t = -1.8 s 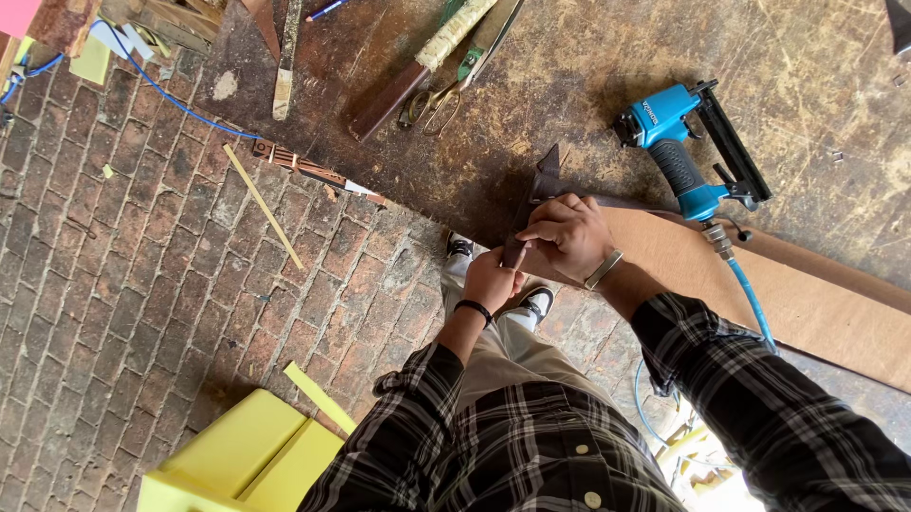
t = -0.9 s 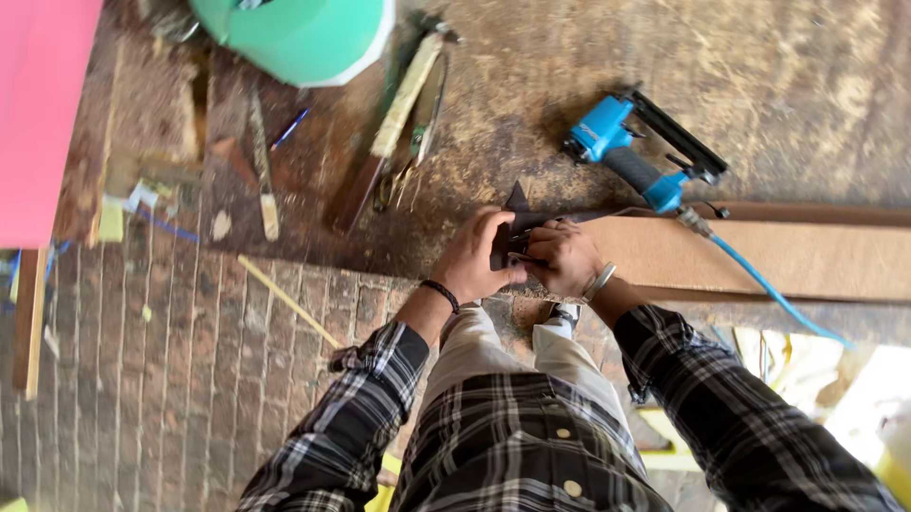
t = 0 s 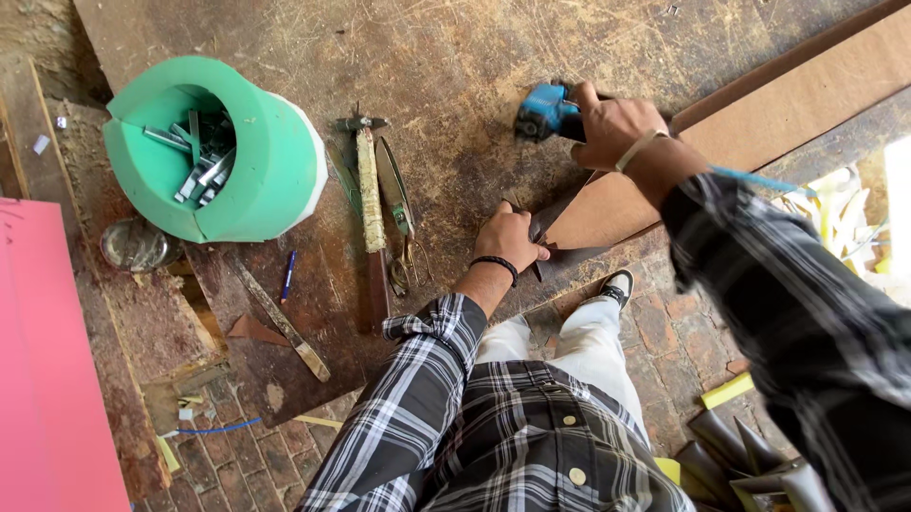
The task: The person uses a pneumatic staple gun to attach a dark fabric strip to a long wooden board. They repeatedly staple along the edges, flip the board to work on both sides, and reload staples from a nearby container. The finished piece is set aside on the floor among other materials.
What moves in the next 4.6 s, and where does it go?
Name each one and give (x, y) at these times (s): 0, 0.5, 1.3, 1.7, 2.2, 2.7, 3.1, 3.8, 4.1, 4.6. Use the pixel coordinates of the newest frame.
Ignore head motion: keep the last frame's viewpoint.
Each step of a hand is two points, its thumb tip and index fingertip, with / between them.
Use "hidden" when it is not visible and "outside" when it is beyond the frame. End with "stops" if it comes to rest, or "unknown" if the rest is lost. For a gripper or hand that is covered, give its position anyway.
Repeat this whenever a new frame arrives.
blue pneumatic staple gun: (572, 117) (594, 297) (582, 286) (680, 301) outside outside outside outside outside outside
long wooden board with dark fabric cover: (747, 131) (746, 122) (756, 119) (779, 109) (820, 133) (832, 140) (828, 100) (850, 96) (825, 95) (817, 107)
left hand: (549, 259)/(523, 222) (548, 250)/(526, 220) (547, 235)/(532, 206) (542, 243)/(531, 207) (747, 224)/(749, 201) (843, 166)/(844, 147) outside outside outside outside
right hand: (589, 150)/(595, 101) (585, 333)/(604, 326) (578, 322)/(585, 309) (639, 330)/(654, 315) (804, 366)/(805, 378) outside outside outside outside outside

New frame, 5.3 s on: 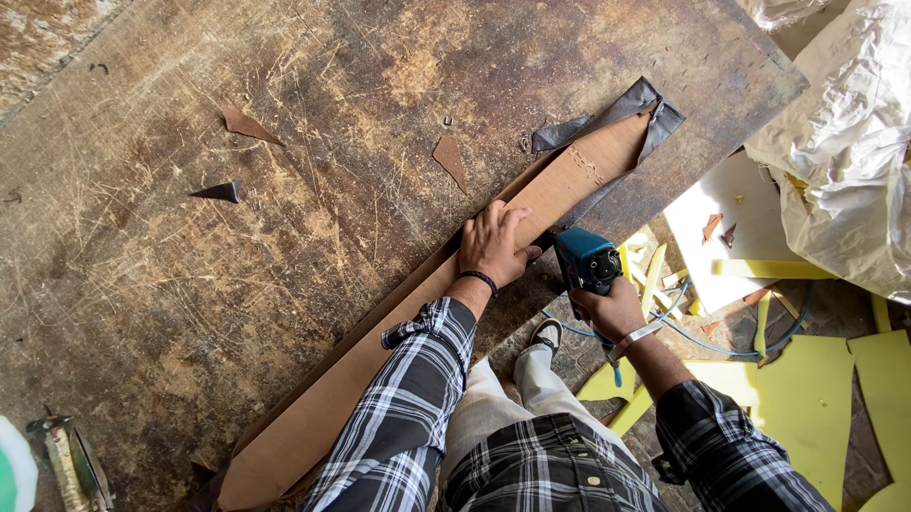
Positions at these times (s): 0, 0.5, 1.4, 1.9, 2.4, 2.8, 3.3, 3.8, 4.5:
blue pneumatic staple gun: (588, 265) (577, 267) (455, 337) (466, 329) (477, 371) (480, 357) (506, 345) (604, 304) (674, 177)
long wooden board with dark fabric cover: (434, 302) (437, 303) (463, 303) (453, 316) (445, 310) (443, 316) (446, 306) (456, 320) (488, 282)
left hand: (536, 254)/(522, 210) (539, 253)/(525, 211) (418, 403)/(402, 396) (411, 394)/(400, 391) (403, 371)/(398, 371) (402, 371)/(400, 370) (411, 377)/(395, 371) (474, 252)/(461, 244) (504, 253)/(494, 264)
right hand: (574, 297)/(579, 300) (556, 295)/(556, 282) (473, 366)/(480, 349) (480, 359)/(493, 354) (486, 408)/(498, 386) (494, 392)/(501, 380) (508, 383)/(525, 372) (611, 336)/(614, 298) (640, 198)/(652, 159)

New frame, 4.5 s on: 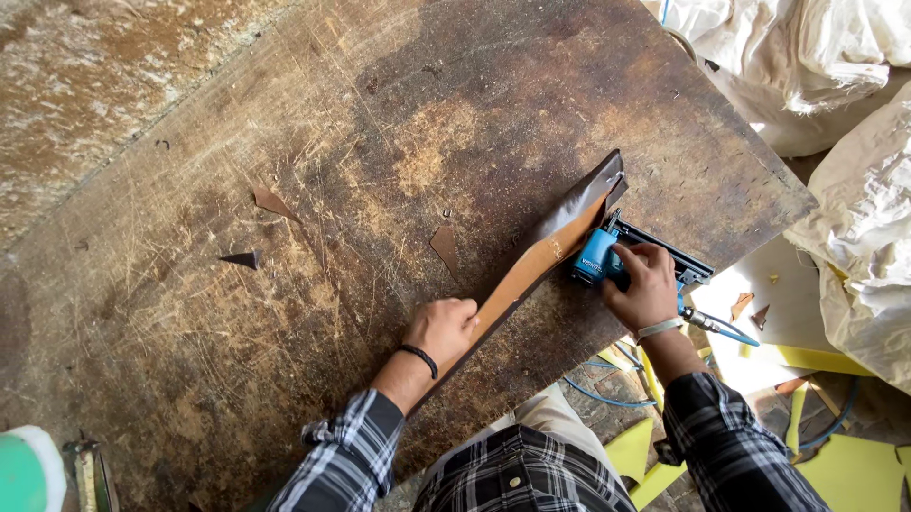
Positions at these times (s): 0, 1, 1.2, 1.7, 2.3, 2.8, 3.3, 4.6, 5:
blue pneumatic staple gun: (636, 263) (623, 274) (623, 274) (623, 274) (623, 274) (607, 227) (561, 174) (598, 223) (598, 223)
long wooden board with dark fabric cover: (458, 346) (480, 300) (481, 283) (477, 289) (464, 292) (463, 282) (462, 280) (469, 291) (454, 300)
left hand: (476, 319)/(465, 329) (509, 223)/(516, 193) (495, 210)/(499, 181) (528, 194)/(519, 150) (510, 218)/(506, 162) (499, 210)/(496, 158) (499, 212)/(500, 157) (529, 208)/(511, 171) (451, 273)/(460, 241)
right hand: (605, 280)/(615, 245) (568, 207)/(554, 211) (549, 198)/(538, 203) (546, 199)/(532, 204) (550, 248)/(558, 247) (589, 252)/(610, 240) (553, 196)/(576, 191) (502, 255)/(490, 260) (513, 250)/(500, 255)

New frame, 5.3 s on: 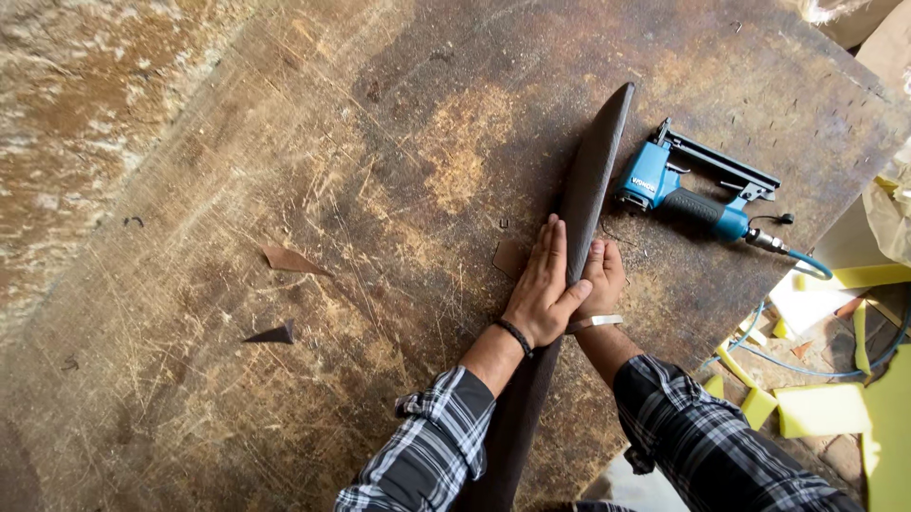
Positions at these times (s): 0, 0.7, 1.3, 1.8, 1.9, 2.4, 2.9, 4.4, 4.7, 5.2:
blue pneumatic staple gun: (695, 185) (693, 187) (630, 200) (606, 249) (617, 247) (683, 217) (683, 217) (635, 222) (614, 230) (609, 258)
long wooden board with dark fabric cover: (548, 327) (540, 330) (540, 327) (535, 336) (534, 339) (564, 294) (559, 302) (538, 313) (544, 314) (545, 303)
left hand: (584, 276)/(554, 218) (570, 266)/(552, 198) (565, 263)/(550, 200) (561, 275)/(548, 200) (562, 276)/(548, 201) (613, 198)/(575, 145) (547, 321)/(531, 279) (550, 299)/(531, 240) stops
right hand: (598, 243)/(582, 253) (665, 230)/(698, 187) (660, 237)/(670, 240) (631, 287)/(649, 279) (640, 278)/(645, 257) (589, 270)/(574, 298) (587, 268)/(573, 280) (644, 263)/(654, 246) (627, 266)/(648, 264) (629, 292)/(639, 269)

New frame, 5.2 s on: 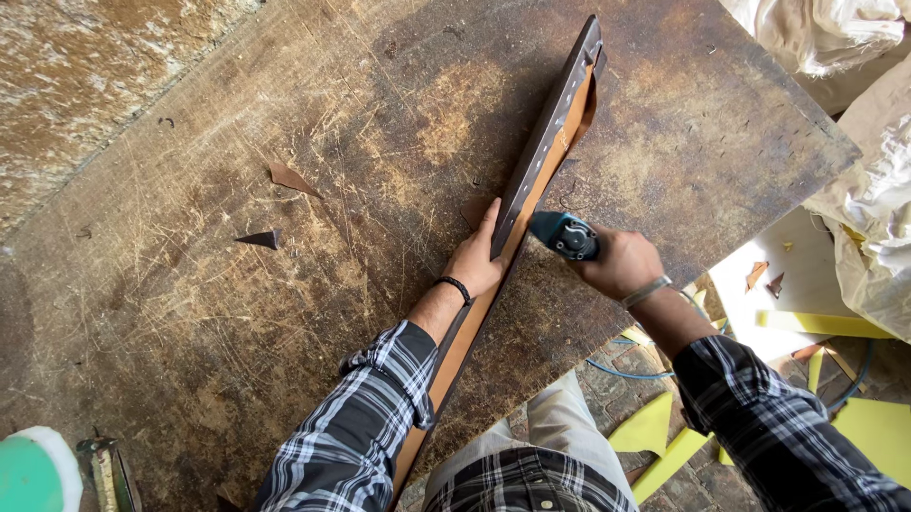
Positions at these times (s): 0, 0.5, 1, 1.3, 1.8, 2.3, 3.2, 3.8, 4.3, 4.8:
blue pneumatic staple gun: (567, 238) (628, 216) (628, 216) (628, 216) (628, 216) (628, 216) (614, 204) (563, 231) (642, 222) (636, 223)
long wooden board with dark fabric cover: (498, 263) (522, 232) (511, 241) (524, 235) (525, 218) (532, 202) (520, 226) (523, 222) (534, 188) (538, 191)
left hand: (503, 262)/(495, 198) (561, 183)/(534, 133) (506, 283)/(487, 242) (516, 263)/(501, 225) (504, 281)/(489, 237) (555, 199)/(532, 151) (512, 249)/(503, 193) (512, 258)/(508, 188) (531, 225)/(519, 162) (557, 182)/(529, 136)
right hand: (573, 259)/(587, 242) (526, 248)/(514, 274) (522, 270)/(517, 279) (548, 235)/(534, 242) (545, 239)/(532, 251) (534, 234)/(525, 227) (602, 230)/(627, 209) (557, 251)/(596, 254) (605, 241)/(623, 207) (538, 248)/(525, 263)

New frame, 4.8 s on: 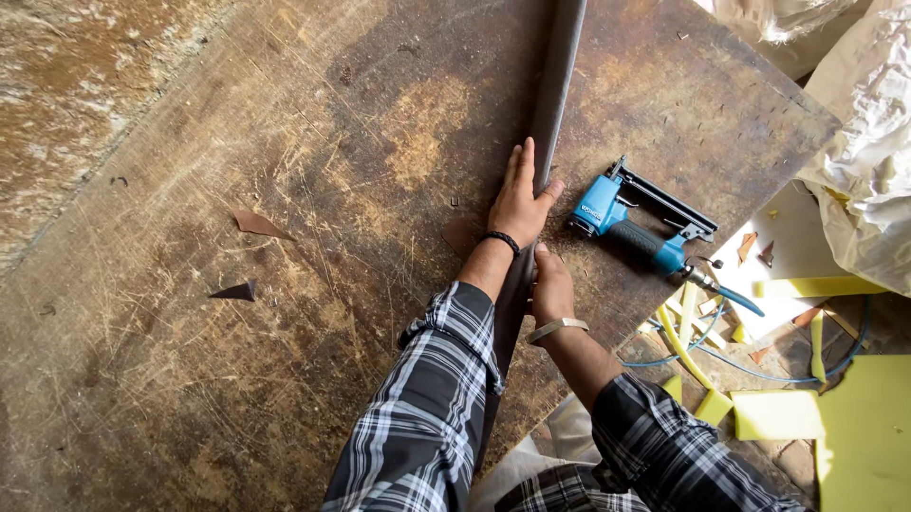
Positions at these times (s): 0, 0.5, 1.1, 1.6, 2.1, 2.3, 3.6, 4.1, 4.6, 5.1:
blue pneumatic staple gun: (641, 220) (641, 220) (641, 220) (648, 224) (585, 194) (579, 189) (627, 226) (627, 226) (627, 226) (638, 220)
long wooden board with dark fabric cover: (538, 192) (537, 208) (531, 176) (539, 200) (528, 190) (527, 187) (529, 201) (541, 187) (564, 149) (559, 165)
left hand: (558, 181)/(525, 134) (512, 288)/(495, 245) (541, 197)/(513, 151) (525, 265)/(508, 205) (513, 251)/(497, 193) (516, 251)/(500, 192) (505, 285)/(491, 246) (523, 294)/(500, 242) (534, 277)/(511, 228) (525, 284)/(508, 229)
right hand: (543, 251)/(530, 267) (553, 238)/(539, 248) (539, 241)/(526, 246) (611, 264)/(655, 213) (588, 220)/(607, 220) (581, 216)/(601, 212) (538, 265)/(524, 274) (550, 266)/(536, 271) (540, 246)/(534, 257) (615, 254)/(638, 197)

